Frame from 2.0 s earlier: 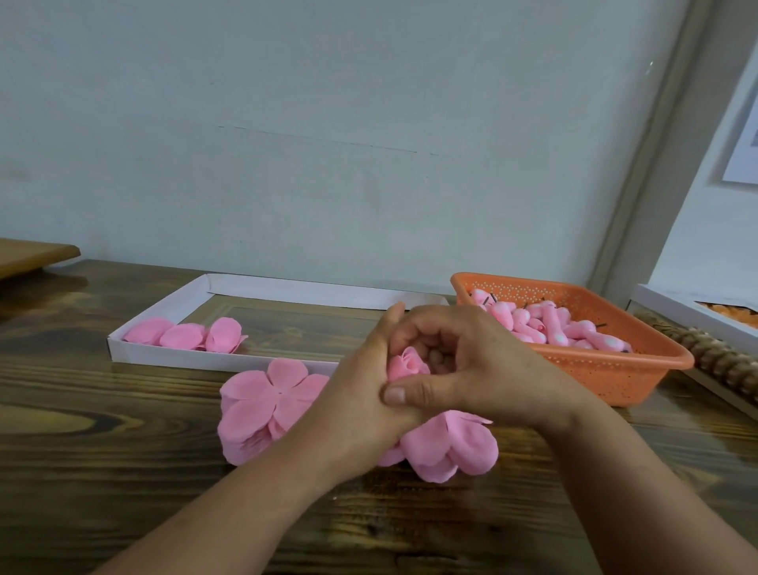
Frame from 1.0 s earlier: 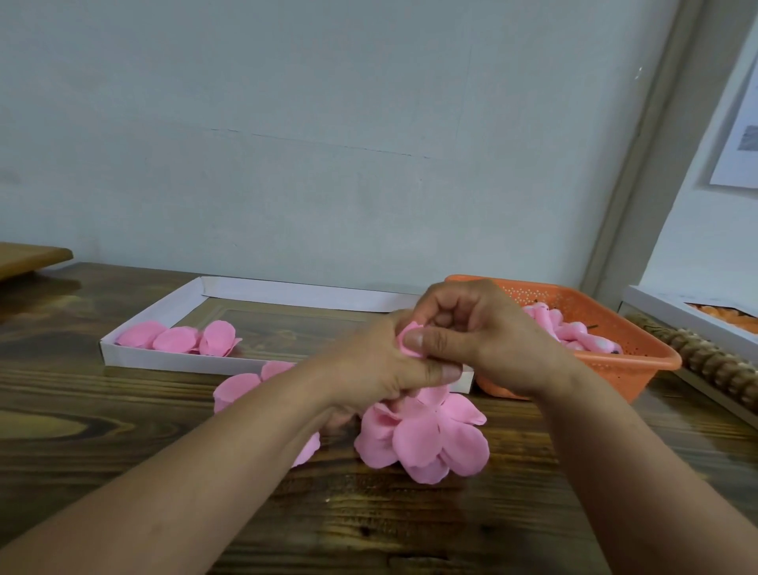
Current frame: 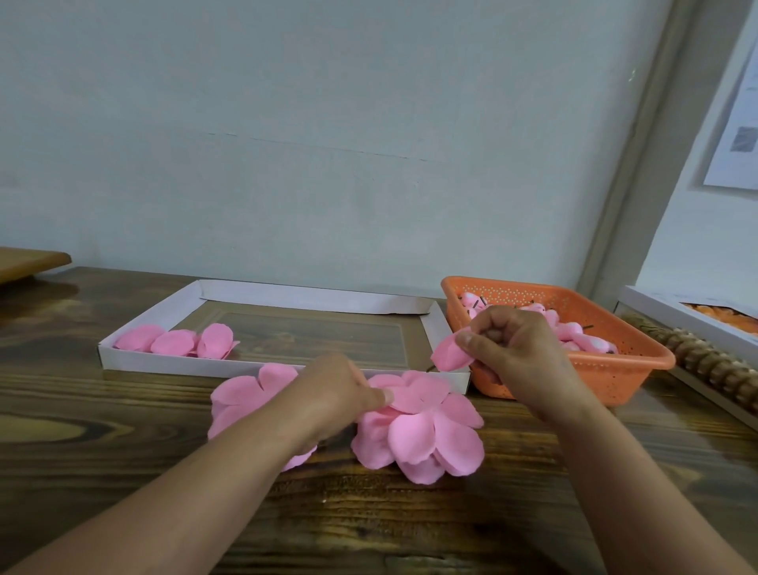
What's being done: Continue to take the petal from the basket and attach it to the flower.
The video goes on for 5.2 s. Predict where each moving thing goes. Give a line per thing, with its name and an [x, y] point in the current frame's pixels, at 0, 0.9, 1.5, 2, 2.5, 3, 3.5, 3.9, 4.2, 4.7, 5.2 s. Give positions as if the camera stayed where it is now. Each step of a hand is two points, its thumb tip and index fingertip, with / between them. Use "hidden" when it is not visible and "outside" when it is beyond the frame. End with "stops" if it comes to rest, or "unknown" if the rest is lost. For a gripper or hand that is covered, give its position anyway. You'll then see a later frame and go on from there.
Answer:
pink flower bud on a short stem: [452, 351] [437, 371] [446, 361] [463, 348] [464, 347] [464, 350] [463, 350] [463, 351] [464, 350] [470, 335] [451, 338]
pink five-lobed petal sheet: [430, 422] [430, 422] [443, 436] [390, 393] [410, 404] [412, 404] [411, 404] [412, 402] [410, 399] [399, 376] [398, 353]
left hand: [395, 393]/[380, 414] [410, 376]/[385, 393] [423, 407]/[414, 400] [371, 370]/[367, 368] [381, 364]/[383, 347] [408, 372]/[415, 362] [406, 375]/[417, 365] [405, 373]/[413, 372] [407, 361]/[391, 377] [394, 332]/[377, 342] [376, 306]/[376, 325]
right hand: [457, 334]/[463, 343] [438, 355]/[444, 363] [450, 345]/[455, 353] [468, 333]/[472, 342] [471, 332]/[476, 342] [469, 335]/[474, 345] [469, 336]/[472, 345] [469, 336]/[473, 346] [470, 335]/[474, 344] [481, 318]/[487, 330] [460, 321]/[466, 331]

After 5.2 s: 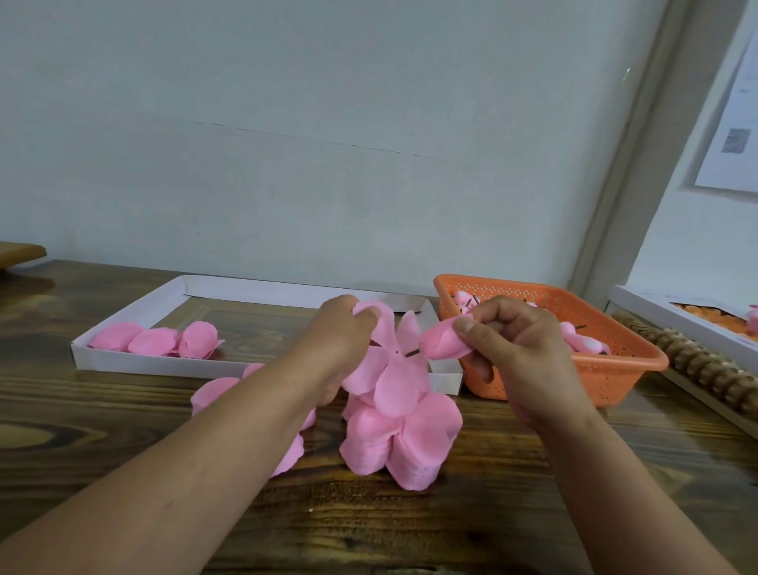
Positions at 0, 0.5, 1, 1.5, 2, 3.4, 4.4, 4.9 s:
pink flower bud on a short stem: [445, 339] [438, 341] [431, 340] [427, 343] [422, 347] [409, 355] [401, 358] [406, 361]
pink five-lobed petal sheet: [391, 358] [389, 361] [383, 356] [390, 357] [394, 355] [390, 378] [397, 384] [399, 384]
left hand: [367, 305]/[367, 325] [402, 332]/[411, 333] [371, 334]/[388, 340] [376, 340]/[395, 342] [380, 339]/[410, 345] [406, 345]/[410, 339] [393, 345]/[411, 342] [413, 353]/[420, 349]
right hand: [454, 322]/[461, 332] [448, 324]/[456, 333] [443, 324]/[451, 332] [435, 329]/[441, 337] [425, 338]/[432, 349] [415, 349]/[419, 357] [400, 349]/[407, 364] [409, 350]/[407, 353]

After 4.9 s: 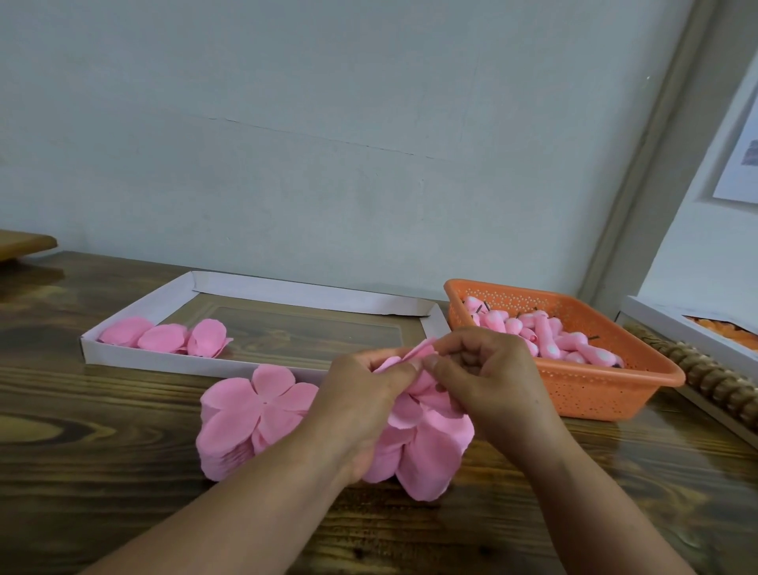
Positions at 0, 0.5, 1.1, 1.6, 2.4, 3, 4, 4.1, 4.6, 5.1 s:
pink flower bud on a short stem: [420, 369] [422, 373] [418, 365] [420, 377] [417, 374] [422, 383] [412, 389] [416, 386] [417, 393] [411, 395]
left hand: [428, 360]/[434, 356] [432, 366]/[440, 356] [424, 359]/[428, 351] [427, 378]/[424, 391] [405, 343]/[424, 372] [420, 352]/[449, 376] [400, 363]/[421, 382] [406, 352]/[430, 379] [396, 304]/[470, 370] [392, 287]/[471, 360]
right hand: [424, 357]/[423, 360] [427, 362]/[434, 365] [427, 382]/[423, 366] [427, 377]/[421, 358] [431, 367]/[423, 366] [430, 375]/[426, 368] [425, 374]/[414, 379] [429, 369]/[419, 374] [417, 378]/[392, 366] [412, 383]/[391, 390]

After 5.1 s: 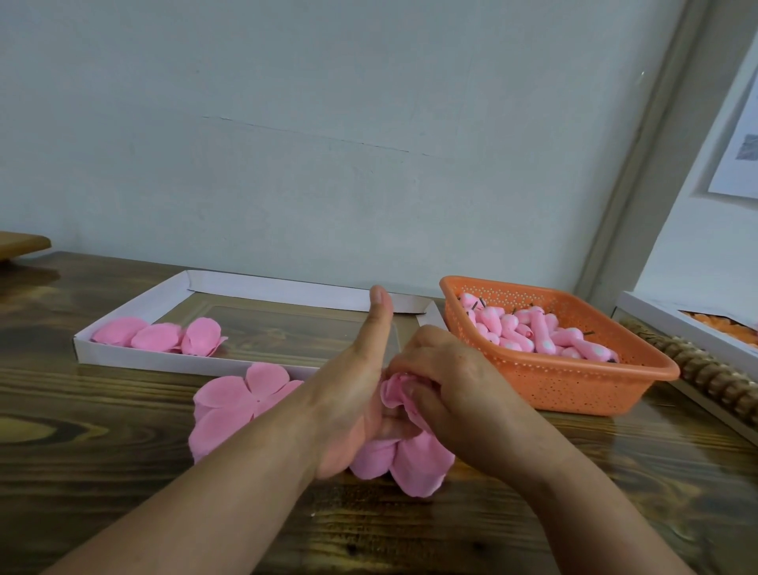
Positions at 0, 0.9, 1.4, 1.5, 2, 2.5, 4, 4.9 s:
pink flower bud on a short stem: [403, 391] [444, 387] [436, 387] [437, 390] [435, 395] [442, 371] [437, 364] [438, 363]
pink five-lobed petal sheet: [406, 398] [447, 395] [439, 400] [439, 404] [435, 403] [432, 391] [431, 369] [435, 367]
left hand: [383, 283]/[461, 355] [434, 366]/[457, 392] [431, 376]/[456, 397] [432, 377]/[455, 402] [434, 378]/[461, 403] [443, 403]/[460, 397] [425, 377]/[434, 370] [422, 350]/[435, 352]
right hand: [405, 380]/[384, 386] [429, 356]/[425, 362] [441, 387]/[419, 364] [427, 387]/[419, 369] [429, 380]/[427, 377] [445, 357]/[445, 357] [446, 346]/[444, 349] [447, 346]/[444, 348]

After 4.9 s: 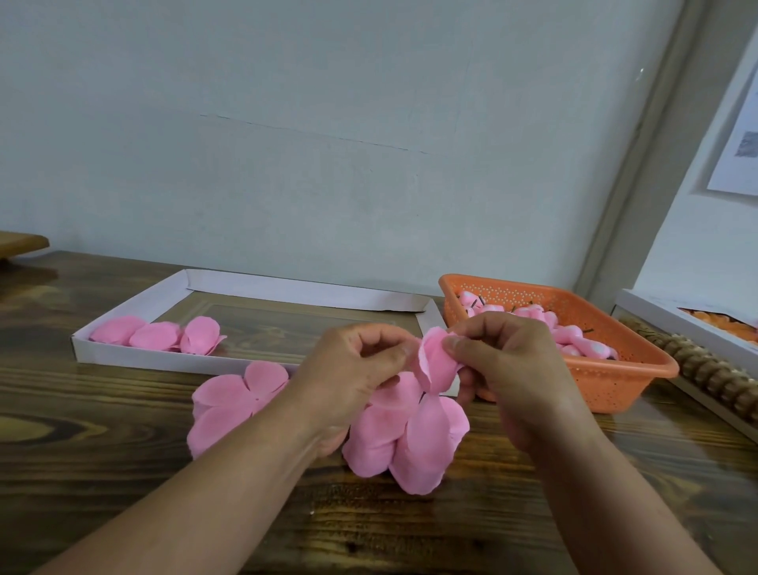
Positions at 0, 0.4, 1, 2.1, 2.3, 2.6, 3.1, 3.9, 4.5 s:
pink flower bud on a short stem: [437, 360] [432, 362] [437, 350] [431, 364] [419, 370] [417, 370] [425, 361] [433, 378] [436, 377]
pink five-lobed petal sheet: [434, 364] [426, 368] [435, 354] [429, 368] [419, 375] [416, 374] [425, 365] [429, 384] [434, 389]
left hand: [420, 348]/[434, 350] [406, 334]/[442, 341] [392, 348]/[416, 340] [423, 363]/[430, 365] [415, 351]/[414, 356] [415, 349]/[412, 356] [407, 357]/[416, 345] [417, 372]/[427, 375] [417, 375]/[422, 382]
right hand: [446, 343]/[443, 345] [442, 343]/[440, 348] [450, 334]/[448, 337] [437, 345]/[435, 348] [428, 350]/[428, 355] [428, 351]/[425, 360] [438, 350]/[438, 348] [429, 360]/[441, 370] [426, 358]/[422, 367]

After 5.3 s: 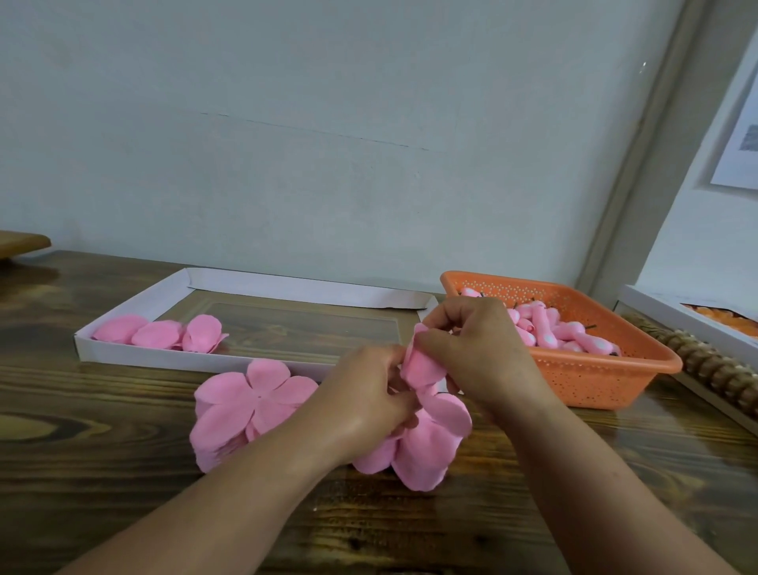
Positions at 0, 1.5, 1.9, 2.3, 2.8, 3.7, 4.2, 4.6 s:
pink flower bud on a short stem: [423, 359] [415, 341] [409, 340] [412, 349] [421, 348] [406, 324] stops
pink five-lobed petal sheet: [422, 364] [412, 348] [409, 348] [411, 354] [421, 351] [406, 326] stops
left hand: [417, 394]/[430, 383] [427, 366]/[434, 348] [421, 364]/[431, 352] [425, 372]/[437, 357] [418, 354]/[442, 354] [400, 325]/[433, 332] stops
right hand: [414, 331]/[418, 343] [422, 344]/[405, 331] [432, 348]/[400, 315] [412, 335]/[405, 334] [423, 330]/[415, 330] [441, 332]/[424, 325] [437, 332]/[421, 323] [439, 340]/[414, 324]

